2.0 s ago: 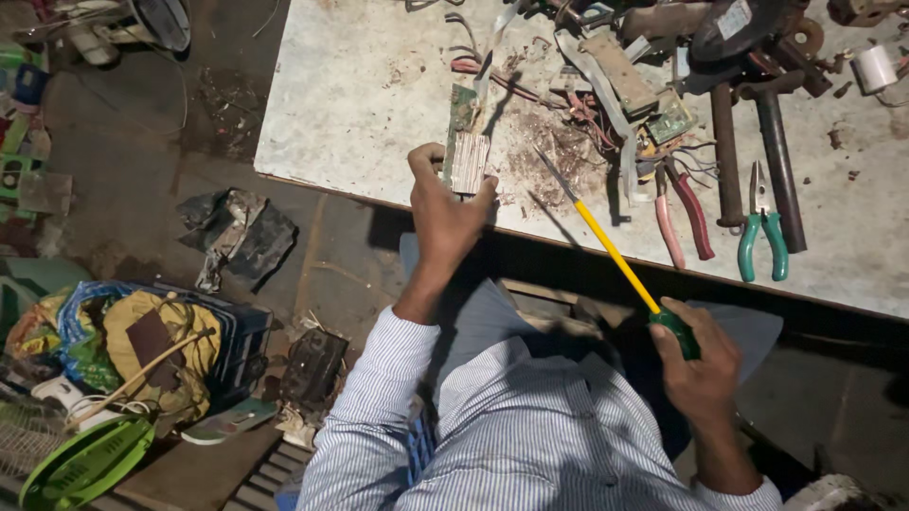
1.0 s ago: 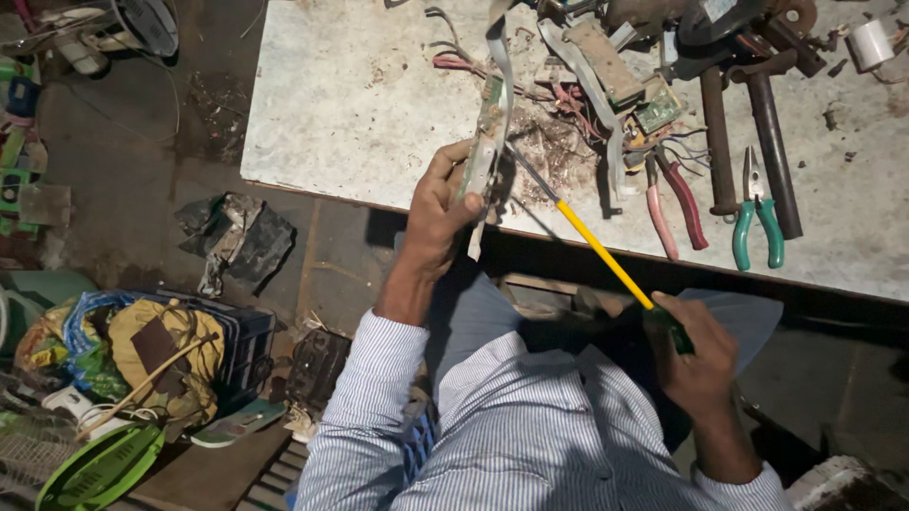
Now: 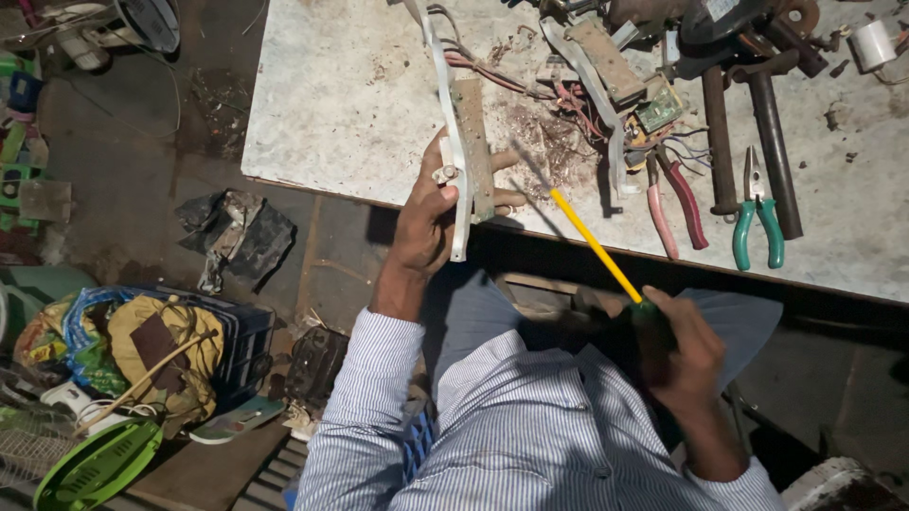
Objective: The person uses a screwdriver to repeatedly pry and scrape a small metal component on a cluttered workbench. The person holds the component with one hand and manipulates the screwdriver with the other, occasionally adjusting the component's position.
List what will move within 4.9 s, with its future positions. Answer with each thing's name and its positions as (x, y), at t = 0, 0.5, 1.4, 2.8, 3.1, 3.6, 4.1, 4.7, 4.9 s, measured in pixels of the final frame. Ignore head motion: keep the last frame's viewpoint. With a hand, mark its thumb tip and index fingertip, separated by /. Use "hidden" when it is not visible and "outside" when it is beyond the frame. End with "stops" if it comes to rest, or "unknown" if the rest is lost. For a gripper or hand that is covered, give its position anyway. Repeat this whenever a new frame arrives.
yellow screwdriver with green handle: (596, 247) (586, 204) (584, 224) (565, 237) stops
narrow circuit board with ribbon cable: (470, 150) (455, 154) (445, 124) (486, 134) (492, 134) stops
left hand: (455, 187)/(461, 117) (429, 187)/(452, 128) (457, 150)/(438, 103) (500, 143)/(485, 113) stops
right hand: (638, 315)/(646, 291) (624, 270)/(636, 252) (626, 288)/(630, 262) (612, 306)/(604, 276) (617, 313)/(608, 281) (614, 308)/(608, 276) (610, 307)/(604, 273) stops

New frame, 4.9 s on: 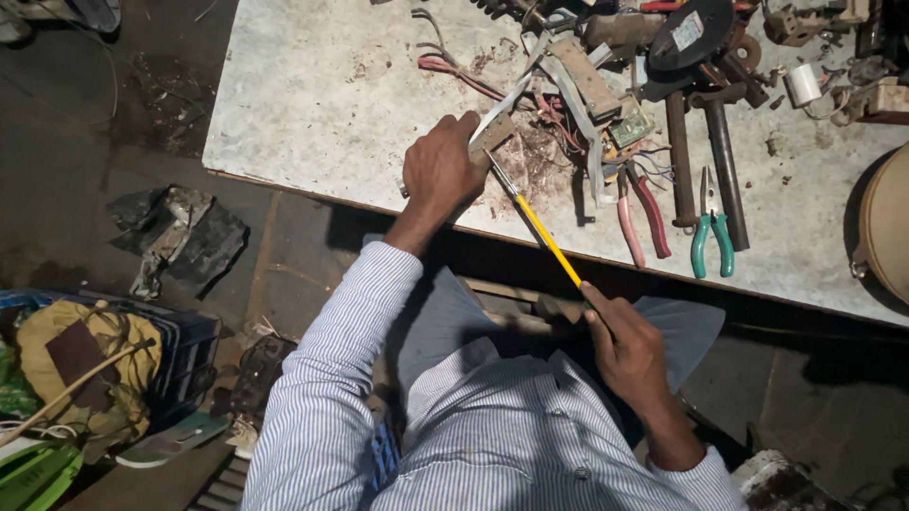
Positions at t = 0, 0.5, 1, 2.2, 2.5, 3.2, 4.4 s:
yellow screwdriver with green handle: (551, 246) (573, 242) (580, 234) (579, 247) (585, 246) stops
right hand: (588, 312)/(585, 283) (626, 300)/(609, 275) (627, 304)/(620, 266) (624, 300)/(601, 298) (622, 306)/(632, 273) (640, 295)/(636, 272) (632, 300)/(643, 273)

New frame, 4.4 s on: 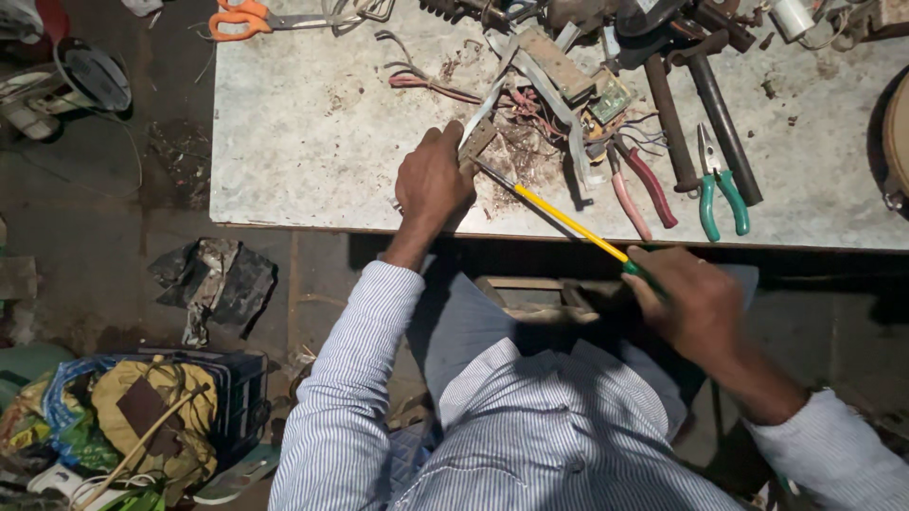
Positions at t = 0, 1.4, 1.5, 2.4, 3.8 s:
yellow screwdriver with green handle: (577, 227) (551, 262) (547, 261) (569, 222) (545, 223)
narrow circuit board with ribbon cable: (472, 148) (460, 160) (458, 161) (458, 149) (431, 164)
left hand: (471, 167)/(460, 136) (461, 181)/(446, 156) (459, 182)/(444, 157) (460, 175)/(443, 153) (421, 174)/(426, 175)
right hand: (629, 277)/(635, 248) (566, 265)/(552, 285) (562, 267)/(550, 288) (577, 234)/(578, 232) (544, 225)/(542, 223)

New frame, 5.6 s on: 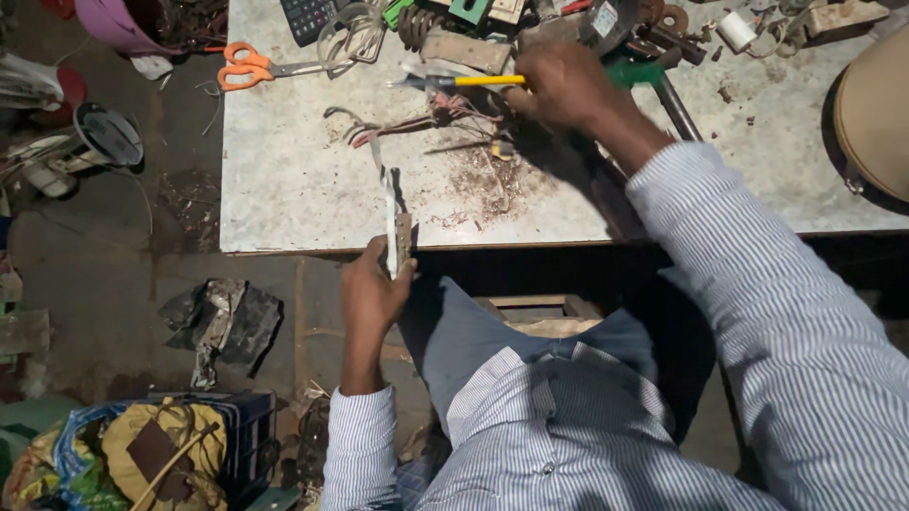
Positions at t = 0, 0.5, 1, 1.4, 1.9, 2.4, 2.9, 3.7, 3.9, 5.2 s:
yellow screwdriver with green handle: (523, 80) (546, 74) (557, 234) (552, 237) (553, 239) (562, 226) (562, 211) (563, 193) (563, 193) (569, 161)
narrow circuit board with ribbon cable: (401, 247) (425, 213) (436, 202) (435, 201) (437, 203) (438, 202) (434, 201) stops
left hand: (415, 259)/(394, 237) (434, 228)/(421, 204) (444, 215)/(427, 198) (441, 211)/(426, 194) (441, 211)/(427, 197) (436, 213)/(427, 196) (435, 213)/(424, 193) (435, 211)/(421, 193) stops
right hand: (508, 96)/(525, 84) (546, 85)/(545, 73) (551, 245)/(531, 221) (550, 250)/(529, 224) (549, 248)/(531, 229) (538, 232)/(541, 221) (531, 223)/(536, 209) (523, 213)/(530, 199) (528, 207)/(525, 196) (526, 179)/(518, 171)

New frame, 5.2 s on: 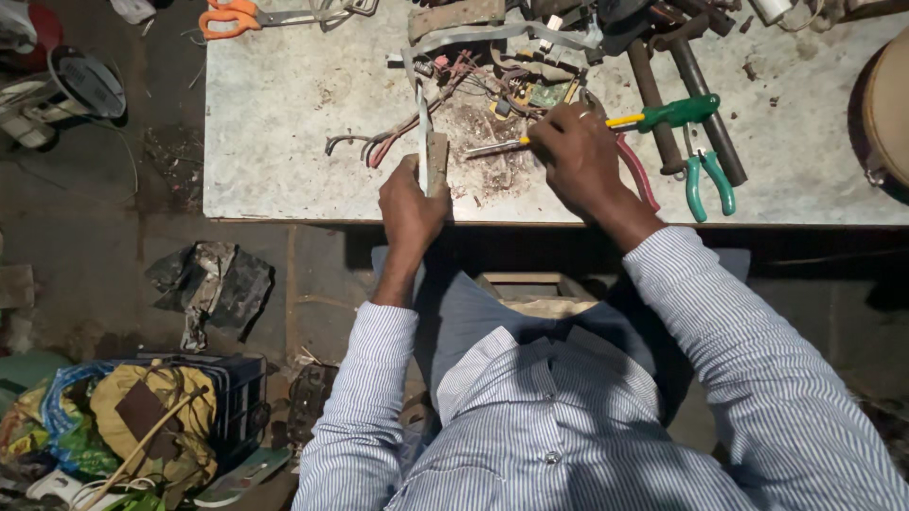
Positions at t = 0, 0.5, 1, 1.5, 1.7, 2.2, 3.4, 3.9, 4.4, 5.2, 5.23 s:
yellow screwdriver with green handle: (589, 128) (591, 126) (591, 126) (591, 126) (591, 126) (594, 135) (560, 215) (584, 194) (579, 191) (586, 189) (590, 184)
narrow circuit board with ribbon cable: (435, 166) (437, 166) (437, 166) (436, 165) (436, 166) (436, 164) (444, 163) (450, 160) (451, 160) (456, 155) (460, 154)
left hand: (440, 179)/(424, 161) (440, 171)/(426, 159) (444, 173)/(426, 158) (441, 177)/(421, 146) (439, 179)/(415, 141) (443, 168)/(417, 143) (449, 156)/(430, 149) (451, 150)/(438, 152) (452, 150)/(439, 151) (462, 148)/(447, 148) (463, 146)/(448, 144)
right hand: (542, 146)/(534, 137) (445, 169)/(458, 170) (444, 174)/(453, 168) (482, 137)/(487, 129) (584, 97)/(585, 87) (642, 133)/(649, 107) (605, 255)/(596, 226) (655, 219)/(626, 202) (649, 235)/(619, 194) (651, 221)/(638, 195) (658, 223)/(638, 191)

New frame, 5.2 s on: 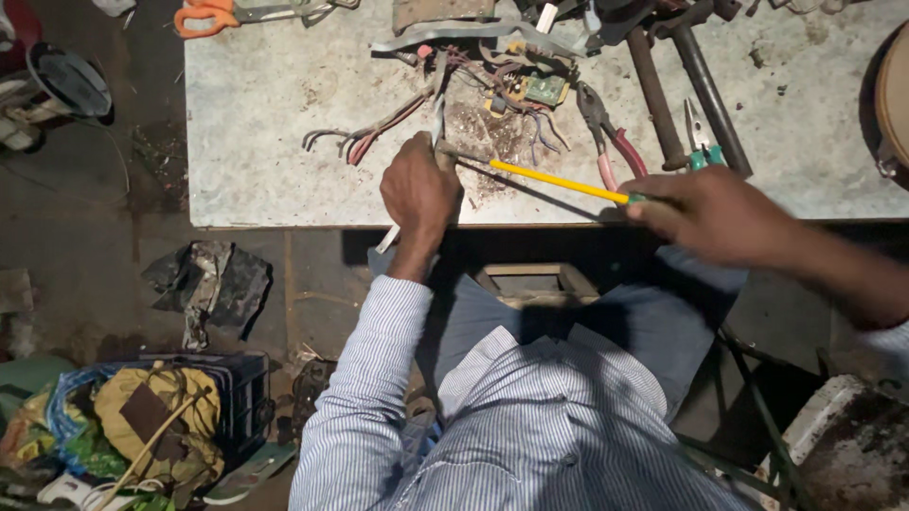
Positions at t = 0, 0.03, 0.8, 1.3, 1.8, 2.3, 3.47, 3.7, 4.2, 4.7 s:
yellow screwdriver with green handle: (579, 187) (583, 183) (566, 203) (556, 207) (551, 207) (556, 211) (561, 207) (547, 208) (566, 203) (558, 213)
narrow circuit board with ribbon cable: (443, 158) (446, 156) (424, 167) (420, 167) (422, 165) (424, 165) (424, 163) (424, 162) (426, 163) (430, 167)
left hand: (448, 150)/(433, 151) (449, 148)/(434, 147) (431, 162)/(415, 155) (425, 164)/(410, 157) (429, 160)/(413, 159) (428, 164)/(414, 161) (427, 159)/(415, 155) (426, 159)/(416, 154) (431, 160)/(419, 150) (434, 162)/(423, 150)
right hand: (648, 219)/(634, 191) (655, 221)/(634, 187) (614, 241)/(603, 217) (608, 232)/(592, 243) (608, 256)/(609, 227) (601, 252)/(585, 236) (616, 250)/(603, 222) (607, 238)/(585, 252) (628, 255)/(623, 223) (612, 250)/(594, 268)

